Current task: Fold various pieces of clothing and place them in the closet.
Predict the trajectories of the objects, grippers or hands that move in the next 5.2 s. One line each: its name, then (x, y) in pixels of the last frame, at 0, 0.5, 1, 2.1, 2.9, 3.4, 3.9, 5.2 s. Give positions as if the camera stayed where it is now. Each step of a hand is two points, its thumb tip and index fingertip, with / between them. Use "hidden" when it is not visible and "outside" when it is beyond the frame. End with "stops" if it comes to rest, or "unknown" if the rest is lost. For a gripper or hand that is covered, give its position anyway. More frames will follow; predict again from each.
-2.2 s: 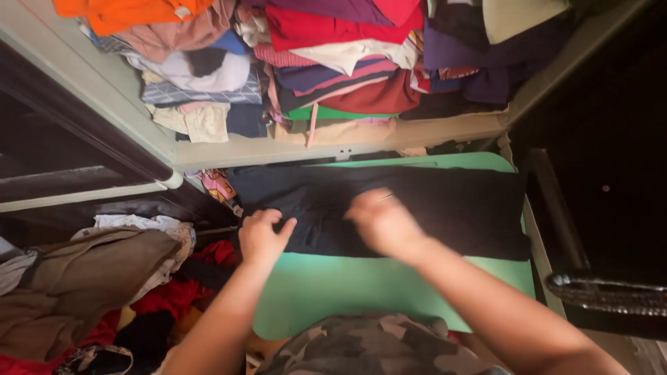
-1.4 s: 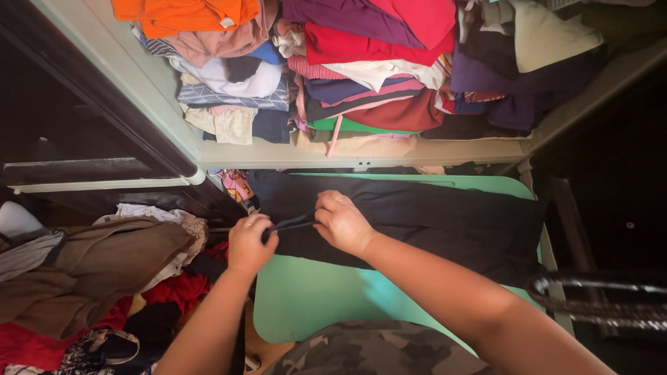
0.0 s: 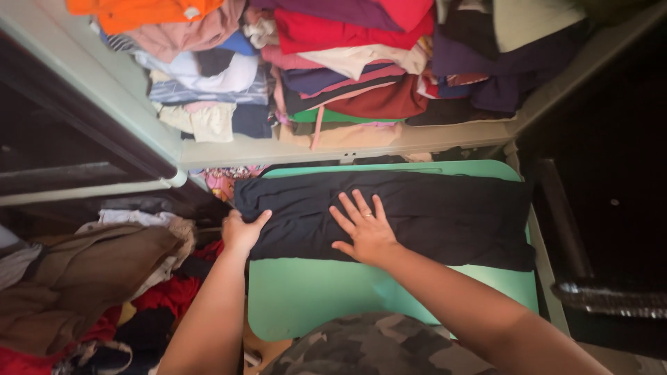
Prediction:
black shirt: (386, 219) (379, 216) (435, 221) (459, 227) (458, 227) (468, 243) (428, 171) outside
left hand: (271, 213)/(248, 215) (260, 194)/(257, 185) (387, 225)/(376, 189) (435, 242)/(439, 204) (468, 205)/(469, 172) (482, 216)/(482, 198) (371, 163)/(385, 121) outside
right hand: (335, 247)/(333, 208) (326, 228)/(341, 189) (423, 194)/(377, 194) (460, 224)/(475, 187) (504, 260)/(491, 273) (523, 250)/(526, 234) (481, 164)/(491, 84) unknown

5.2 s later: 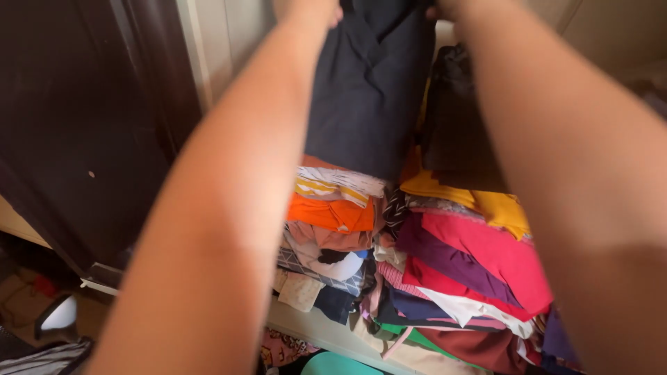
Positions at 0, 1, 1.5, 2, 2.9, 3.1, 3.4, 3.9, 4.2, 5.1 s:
black shirt: (367, 89) (359, 126) (360, 125) (351, 121) stops
grey tank top with black trim: (105, 319) (105, 319) (105, 319) (105, 319) (105, 319) (105, 319) (105, 319) (108, 317) (88, 317) (228, 312)
left hand: (323, 34)/(317, 24) (341, 55)/(335, 62) (358, 88)/(359, 63) (368, 83)/(367, 65) (269, 217)/(266, 193) (134, 340)/(129, 319) outside outside outside outside/(82, 370)

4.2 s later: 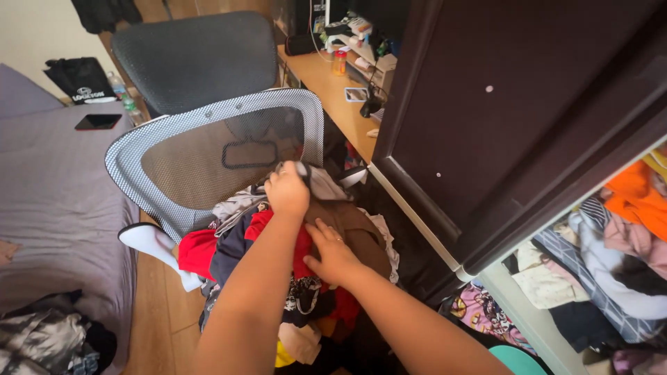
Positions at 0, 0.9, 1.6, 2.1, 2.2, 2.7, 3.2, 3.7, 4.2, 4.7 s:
grey tank top with black trim: (319, 184) (448, 284) outside outside outside outside outside outside outside outside
left hand: (297, 179)/(292, 170) (422, 267)/(419, 245) outside outside outside outside outside outside outside outside
right hand: (309, 261)/(308, 224) (422, 287)/(429, 265) outside outside outside outside outside outside unknown

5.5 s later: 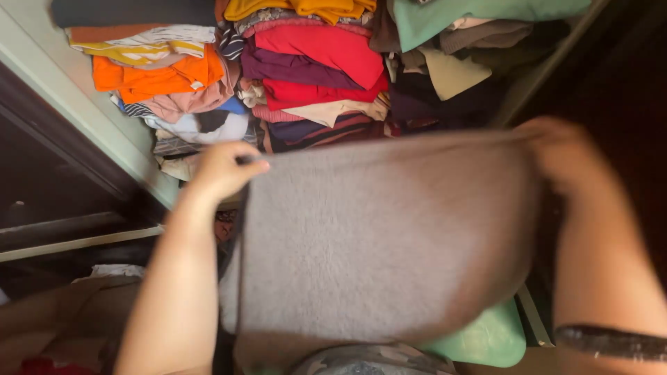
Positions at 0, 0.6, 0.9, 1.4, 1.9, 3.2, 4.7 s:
grey tank top with black trim: (375, 245) (364, 268) (362, 270) (363, 278) (355, 264) (363, 241) (362, 239)
left hand: (267, 167)/(258, 156) (287, 237)/(285, 232) (276, 253)/(280, 247) (280, 218)/(265, 211) (311, 343)/(307, 325) (304, 285)/(303, 271) (342, 259)/(335, 234)
right hand: (533, 144)/(523, 132) (467, 216)/(455, 209) (469, 242)/(453, 235) (445, 215)/(461, 199) (404, 314)/(406, 295) (439, 286)/(429, 275) (442, 230)/(465, 222)

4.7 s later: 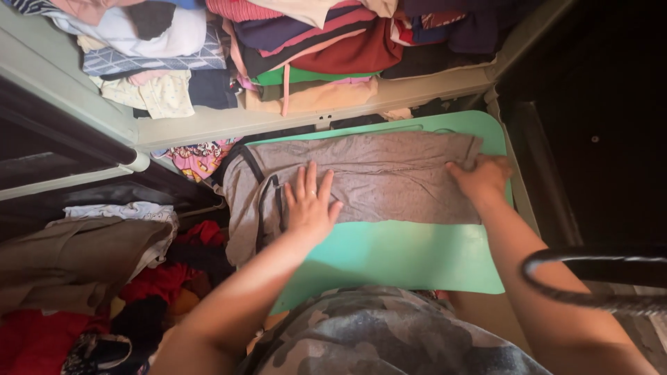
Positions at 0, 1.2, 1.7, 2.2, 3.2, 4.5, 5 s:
grey tank top with black trim: (360, 179) (371, 177) (372, 180) (375, 179) (310, 188) (279, 202) (272, 218)
left hand: (338, 201)/(329, 175) (254, 215)/(254, 218) (259, 228)/(245, 228) (249, 241)/(247, 230) (265, 188)/(267, 171) (285, 190)/(257, 186) (218, 283)/(194, 251)
right hand: (450, 166)/(477, 156) (501, 148)/(515, 133) (509, 151)/(517, 133) (510, 148)/(521, 130) (279, 204)/(258, 176) (300, 174)/(312, 160) (211, 279)/(200, 239)

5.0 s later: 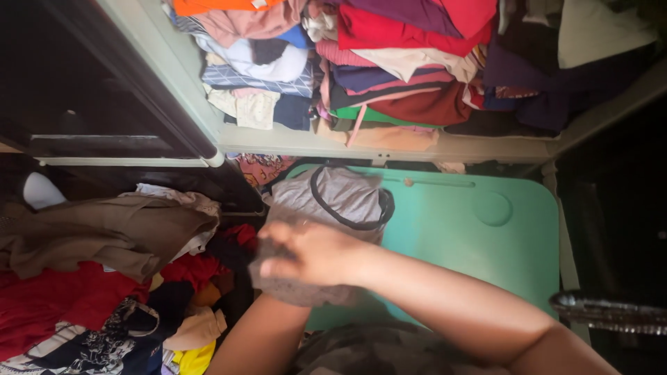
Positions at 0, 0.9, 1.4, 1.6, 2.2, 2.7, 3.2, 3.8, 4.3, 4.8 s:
grey tank top with black trim: (325, 229) (289, 139) outside outside outside outside outside outside hidden hidden
brown garment: (115, 234) (115, 234) (115, 234) (115, 234) (115, 234) (115, 234) (115, 234) (115, 234) (6, 241) (14, 239)
left hand: (269, 275)/(256, 241) (219, 119)/(247, 104) outside outside outside outside outside (129, 218)/(103, 202) outside (25, 274)/outside
right hand: (268, 269)/(265, 232) (314, 121)/(306, 93) outside outside outside outside outside (80, 164)/(46, 131) (23, 253)/outside outside

